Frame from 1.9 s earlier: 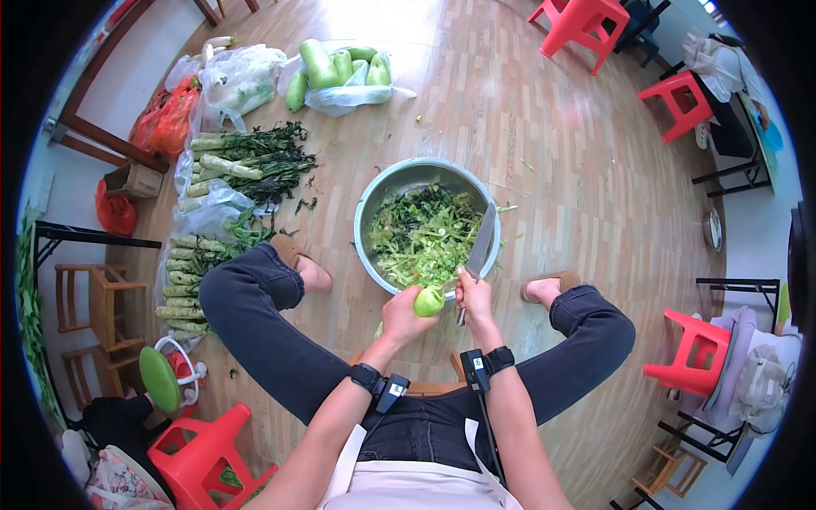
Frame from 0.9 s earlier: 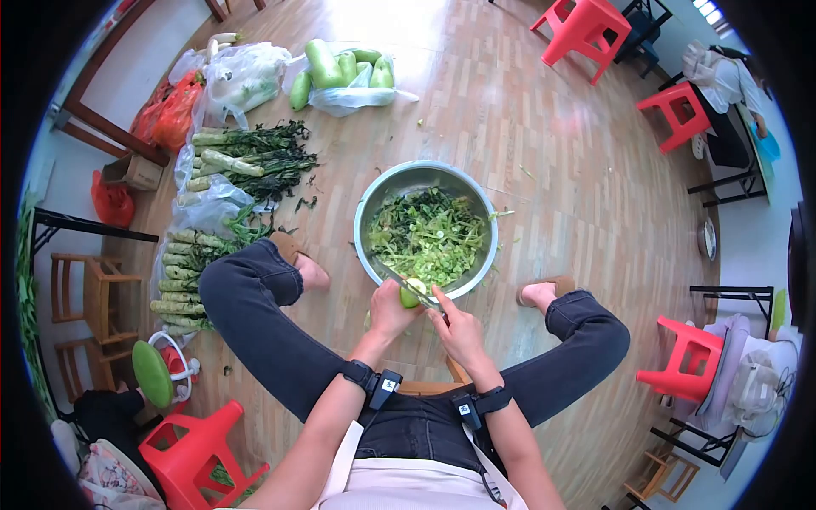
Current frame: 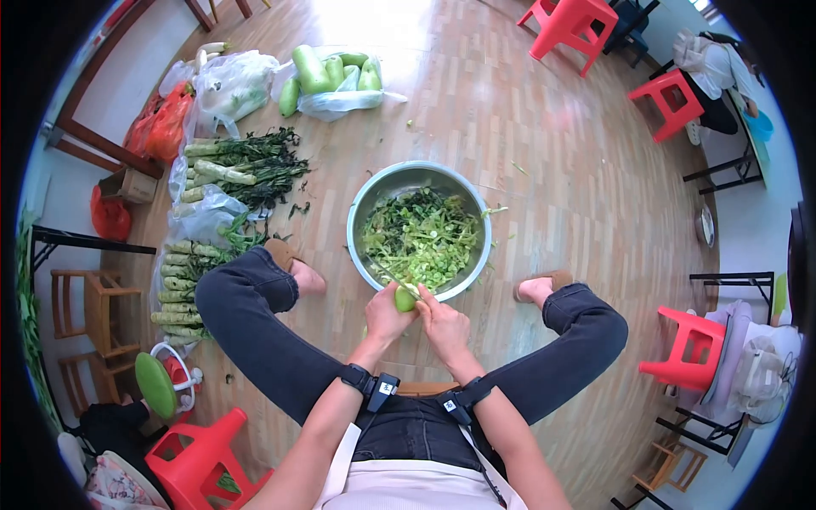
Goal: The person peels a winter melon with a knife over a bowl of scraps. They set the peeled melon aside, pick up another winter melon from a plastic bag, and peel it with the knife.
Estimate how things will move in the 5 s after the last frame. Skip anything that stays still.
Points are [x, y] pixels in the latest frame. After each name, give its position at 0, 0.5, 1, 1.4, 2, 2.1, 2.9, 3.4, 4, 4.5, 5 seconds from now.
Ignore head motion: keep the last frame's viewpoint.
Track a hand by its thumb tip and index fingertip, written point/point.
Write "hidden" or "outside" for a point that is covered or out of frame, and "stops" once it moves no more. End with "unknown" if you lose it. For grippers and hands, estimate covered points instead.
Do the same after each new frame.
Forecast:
kitchen knife: [403, 286] [428, 271] [425, 275] [417, 285] [441, 275] [450, 272] [452, 268] [453, 267] [444, 261] [438, 266] [410, 271]
small peeled winter melon: [405, 298] [403, 296] [390, 300] [392, 303] [404, 293] [409, 291] [389, 276] [378, 261] [382, 260] [392, 265] [392, 265]
left hand: [420, 308]/[403, 293] [416, 308]/[401, 292] [348, 271]/[375, 271] [354, 279]/[375, 275] [363, 274]/[387, 270] [369, 272]/[390, 271] [372, 281]/[367, 284] [367, 267]/[367, 272] [384, 271]/[369, 278] [398, 298]/[381, 292] [381, 298]/[378, 301]
right hand: [419, 305]/[423, 288] [439, 291]/[425, 309] [433, 296]/[427, 299] [428, 302]/[419, 320] [444, 293]/[434, 304] [449, 291]/[438, 300] [446, 286]/[443, 296] [447, 285]/[442, 290] [439, 279]/[435, 282] [432, 288]/[434, 289] [403, 293]/[417, 276]

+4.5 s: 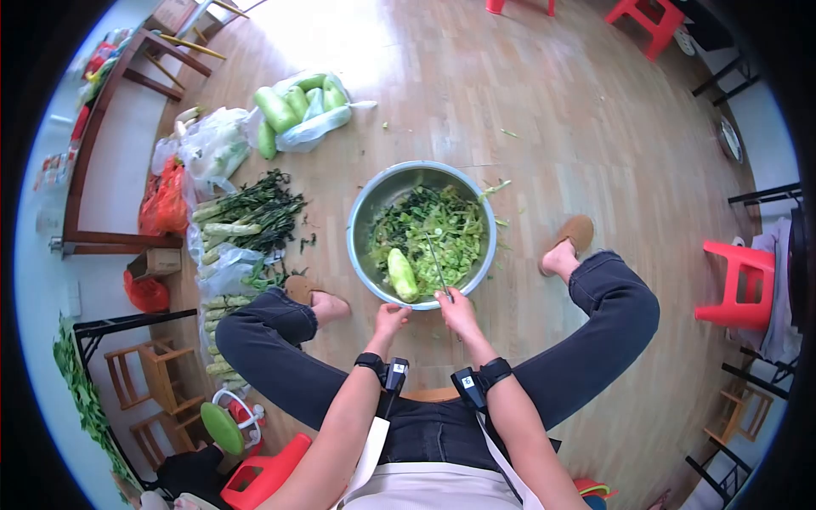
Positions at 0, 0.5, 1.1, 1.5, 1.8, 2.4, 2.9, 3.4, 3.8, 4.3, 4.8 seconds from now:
kitchen knife: [439, 269] [408, 283] [367, 300] [401, 273] [430, 259] [452, 254] [423, 254] [418, 208] [384, 239] [381, 230] [419, 194]
large green winter melon: [297, 103] [297, 103] [297, 103] [297, 103] [297, 103] [297, 103] [297, 103] [297, 103] [302, 113] [309, 112] [286, 89]
left hand: [410, 308]/[394, 306] [392, 312]/[392, 316] [372, 300]/[374, 302] [400, 295]/[392, 297] [404, 290]/[403, 293] [392, 257]/[393, 262] [324, 153]/[323, 159] [307, 100]/[294, 96] [304, 98]/[290, 93] [313, 109]/[301, 95] [286, 81]/[272, 69]
right hand: [436, 294]/[443, 291] [406, 306]/[418, 285] [388, 317]/[388, 299] [413, 300]/[413, 279] [435, 285]/[442, 262] [444, 287]/[447, 284] [418, 278]/[420, 283] [410, 225]/[409, 235] [365, 252]/[369, 254] [362, 242]/[368, 243] [404, 211]/[406, 211]

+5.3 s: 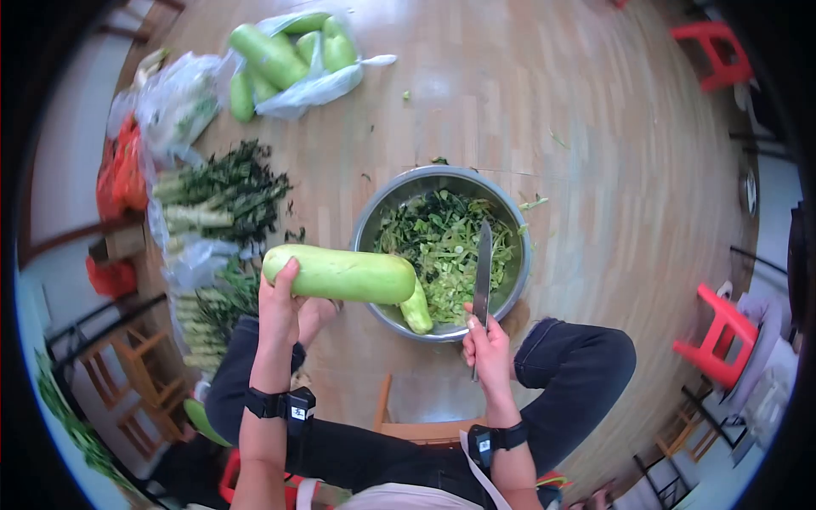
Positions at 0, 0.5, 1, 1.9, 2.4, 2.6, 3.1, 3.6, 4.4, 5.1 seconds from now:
kitchen knife: [482, 283] [464, 347] [419, 390] [493, 369] [495, 364] [446, 385] [491, 387] [483, 418] [419, 437] [424, 420]
large green winter melon: [339, 275] [384, 395] [387, 368] [420, 354] [431, 345] [427, 351] [427, 350] [428, 373] stops
left hand: [292, 256]/[292, 246] [360, 405]/[327, 368] [366, 370]/[375, 339] [387, 341]/[415, 336] [403, 336]/[425, 331] [400, 340]/[423, 334] [399, 341]/[422, 335] [400, 360]/[430, 354] [417, 378]/[438, 367] [414, 373]/[436, 364]
right hand: [467, 325]/[465, 310] [469, 376]/[448, 369] [419, 425]/[411, 409] [490, 404]/[499, 376] [494, 393]/[501, 367] [459, 408]/[457, 383] [481, 411]/[485, 385] [483, 442]/[490, 416] [454, 449]/[452, 436] [447, 439]/[450, 421]

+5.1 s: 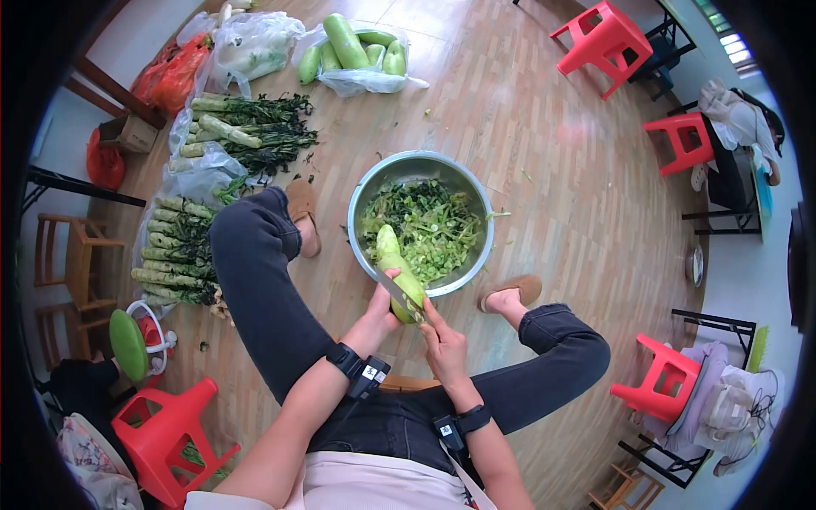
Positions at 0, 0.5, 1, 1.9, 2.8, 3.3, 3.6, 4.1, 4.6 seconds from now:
kitchen knife: [403, 297] [403, 285] [418, 289] [404, 283] [445, 300] [410, 295] [409, 293] [425, 296] [438, 291]
left hand: [396, 269]/[412, 275] [393, 269]/[410, 272] [397, 271]/[415, 276] [392, 271]/[413, 277] [390, 267]/[413, 270] [379, 267]/[413, 271] [385, 264]/[413, 271] [392, 267]/[410, 272] [386, 264]/[407, 268]
right hand: [420, 327]/[427, 302] [419, 318]/[428, 297] [435, 323]/[439, 300] [426, 318]/[432, 298] [443, 329]/[454, 303] [427, 332]/[434, 305] [425, 333]/[430, 305] [431, 321]/[433, 303] [435, 322]/[443, 298]

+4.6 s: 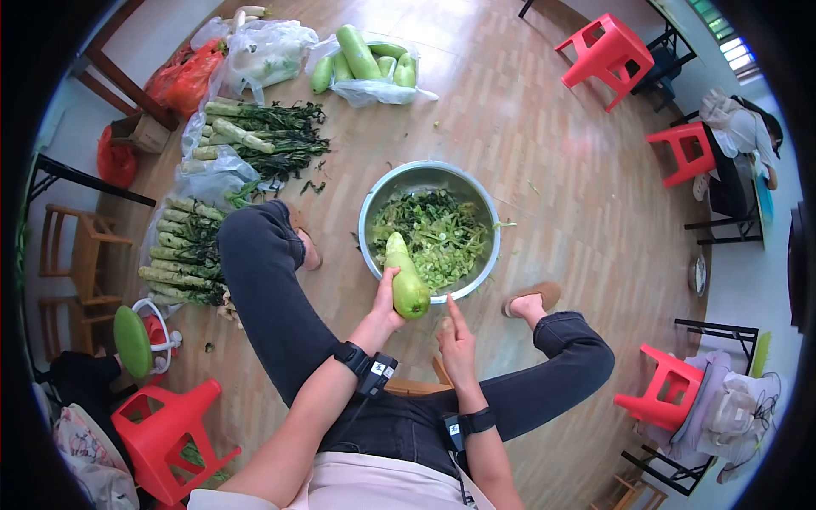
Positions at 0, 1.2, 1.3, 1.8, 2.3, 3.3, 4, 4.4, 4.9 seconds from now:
kitchen knife: [447, 293] [454, 285] [437, 302] [436, 300] [415, 293] [442, 300] [421, 282] [467, 284] [418, 298]
large green winter melon: [407, 286] [410, 290] [411, 290] [421, 300] [408, 290] stops
left hand: [397, 267]/[416, 272] [402, 271]/[418, 275] [403, 271]/[422, 277] [421, 284]/[433, 292] [396, 268]/[418, 275] [399, 271]/[420, 277] [397, 271]/[422, 277] [404, 271]/[424, 278] [401, 275]/[425, 283]
right hand: [444, 323]/[452, 299] [455, 314]/[447, 310] [445, 324]/[461, 299] [442, 316]/[447, 299] [433, 328]/[438, 304] [447, 317]/[446, 302] [433, 316]/[439, 297] [470, 308]/[453, 307] [438, 334]/[452, 306]

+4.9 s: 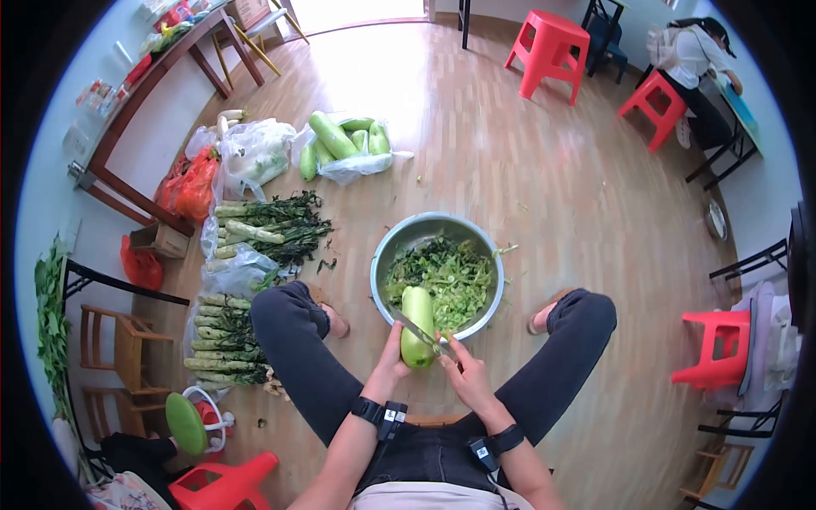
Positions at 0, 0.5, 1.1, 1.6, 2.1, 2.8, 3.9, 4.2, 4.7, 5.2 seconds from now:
kitchen knife: [420, 333] [407, 349] [421, 334] [423, 327] [413, 331] [410, 330] [411, 324] [442, 319] [407, 329] [430, 315]
left hand: [404, 319]/[429, 321] [399, 318]/[427, 320] [403, 324]/[430, 325] [396, 321]/[422, 320] [386, 318]/[413, 317] [396, 317]/[421, 319] [389, 320]/[417, 319] [391, 318]/[418, 317] [389, 318]/[420, 318] [407, 319]/[431, 321]
right hand: [444, 360]/[453, 333] [432, 374]/[433, 347] [443, 359]/[440, 344] [439, 355]/[443, 337] [435, 365]/[440, 340] [429, 357]/[430, 334] [426, 353]/[428, 335] [446, 342]/[438, 336] [427, 355]/[430, 333] [443, 346]/[436, 336]

